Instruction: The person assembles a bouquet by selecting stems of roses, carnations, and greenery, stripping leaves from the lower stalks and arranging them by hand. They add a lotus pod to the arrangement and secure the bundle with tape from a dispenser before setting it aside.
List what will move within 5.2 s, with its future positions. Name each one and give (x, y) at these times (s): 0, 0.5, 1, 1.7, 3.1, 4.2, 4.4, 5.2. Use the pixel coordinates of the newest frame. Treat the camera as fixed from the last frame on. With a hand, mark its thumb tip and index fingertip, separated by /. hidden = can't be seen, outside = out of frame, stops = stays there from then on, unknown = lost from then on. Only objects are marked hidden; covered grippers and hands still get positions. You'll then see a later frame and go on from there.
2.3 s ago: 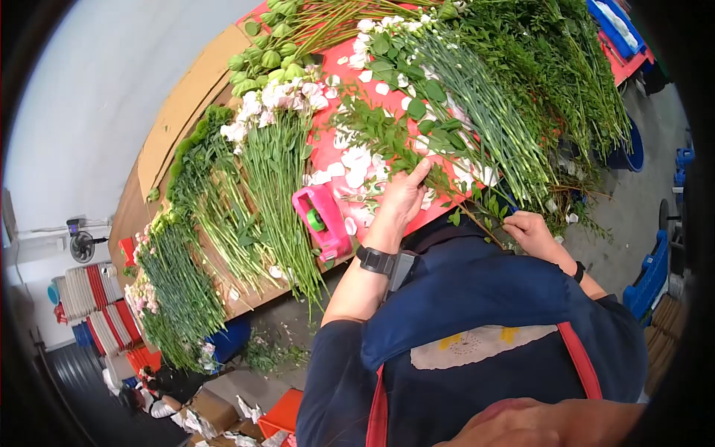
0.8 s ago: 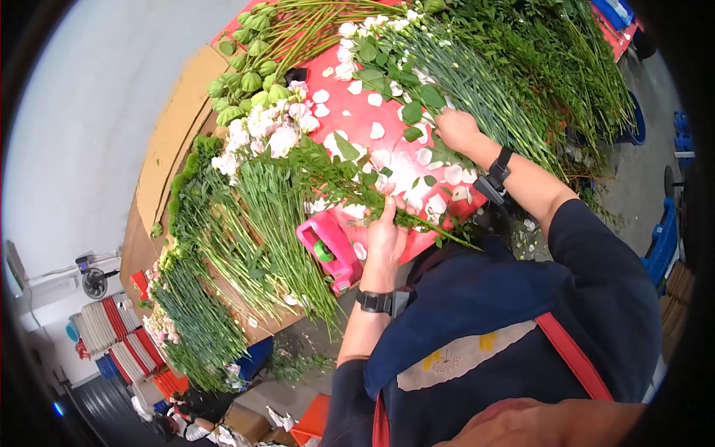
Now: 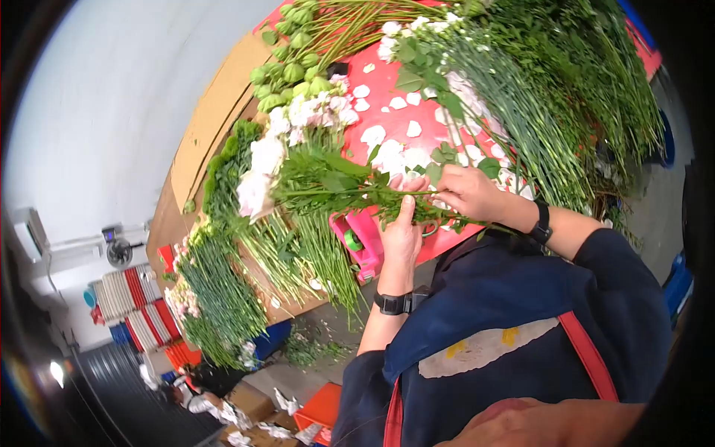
bouquet of greenery and flowers: (346, 188) (344, 201) (347, 194) (376, 181) (277, 323) (307, 381) (291, 388) (231, 349)
white carnation stem: hidden hidden (526, 103) (381, 178) hidden hidden hidden hidden
green lotus pod stem: hidden hidden hidden hidden (275, 105) (262, 400) (257, 408) (205, 353)
pink lisianthus stem: hidden hidden hidden hidden hidden (315, 243) (315, 243) (284, 249)
left hand: (407, 196)/(400, 179) (383, 201)/(388, 194) (373, 197)/(374, 192) (424, 193)/(426, 185) (285, 316)/(299, 313) (305, 375)/(316, 371) (286, 380)/(295, 377) (232, 345)/(239, 345)
right hand: (442, 196)/(443, 191) (504, 128)/(515, 122) (552, 142)/(555, 137) (464, 219)/(457, 210) (290, 85)/(282, 86) (356, 326)/(361, 317) (335, 282)/(336, 278) (301, 274)/(308, 269)

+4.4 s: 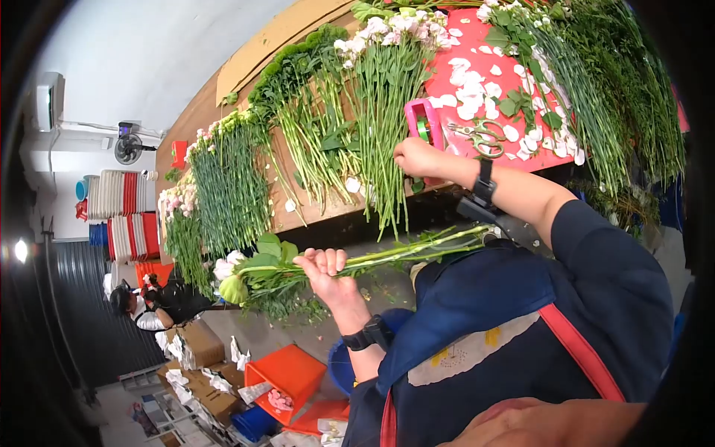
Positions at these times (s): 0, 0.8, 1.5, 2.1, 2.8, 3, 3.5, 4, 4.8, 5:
bouquet of greenery and flowers: (296, 274) (222, 231) (256, 158) (232, 175) (213, 188) (216, 180) (228, 158) stops
green lotus pod stem: (232, 289) (186, 228) (222, 135) (195, 163) (179, 181) (181, 168) (187, 141) (192, 136) (190, 143) (191, 146)
pink lisianthus stem: (385, 117) (351, 112) (311, 120) (227, 167) (205, 179) (207, 170) (220, 147) (225, 142) (221, 146) (222, 147)
left hand: (292, 261)/(311, 254) (226, 225)/(235, 226) (262, 155)/(283, 155) (236, 180)/(247, 176) (220, 192)/(230, 190) (224, 185)/(234, 184) (236, 165)/(245, 166) stops
right hand: (398, 160)/(397, 159) (362, 140)/(371, 139) (335, 192)/(338, 188) (289, 225)/(290, 218) (343, 147)/(350, 148) (379, 140)/(390, 144) (393, 128)/(399, 132) (390, 117)/(394, 121) (383, 108)/(389, 108) (370, 110)/(375, 108)

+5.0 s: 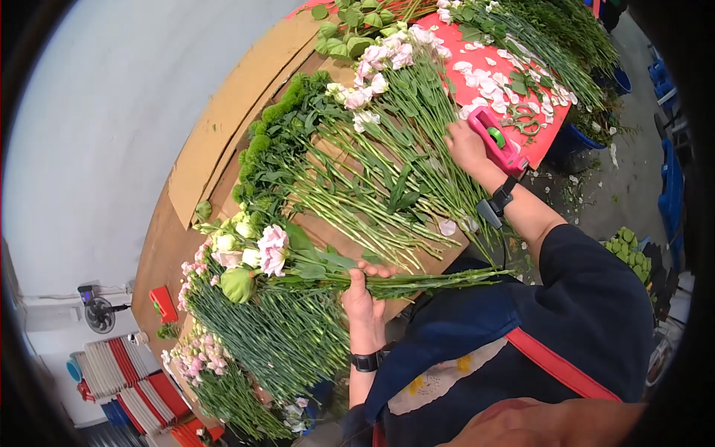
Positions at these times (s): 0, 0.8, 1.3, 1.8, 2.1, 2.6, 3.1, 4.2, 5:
bouquet of greenery and flowers: (321, 272) (321, 275) (323, 281) (328, 283) (334, 279) (339, 282) (342, 276) (326, 297) (310, 331)
green lotus pod stem: (237, 284) (240, 290) (244, 298) (249, 302) (252, 299) (256, 303) (258, 293) (245, 317) (234, 352)
pink lisianthus stem: (307, 259) (307, 264) (310, 270) (314, 273) (320, 268) (325, 271) (328, 263) (313, 285) (295, 323)
white lisianthus stem: hidden hidden hidden hidden hidden hidden hidden (396, 133) (373, 153)
left hand: (350, 271)/(362, 265) (349, 274)/(360, 266) (352, 278)/(364, 270) (356, 280)/(368, 272) (362, 276)/(375, 268) (368, 277)/(380, 269) (369, 271)/(383, 264) (358, 297)/(371, 285) (344, 332)/(355, 318)
right hand: (446, 136)/(448, 131) (425, 169)/(430, 168) (449, 150)/(448, 137) (444, 156)/(445, 153) (465, 136)/(466, 127) (425, 167)/(428, 162) (455, 145)/(450, 138) (423, 154)/(426, 152) (411, 172)/(414, 170)

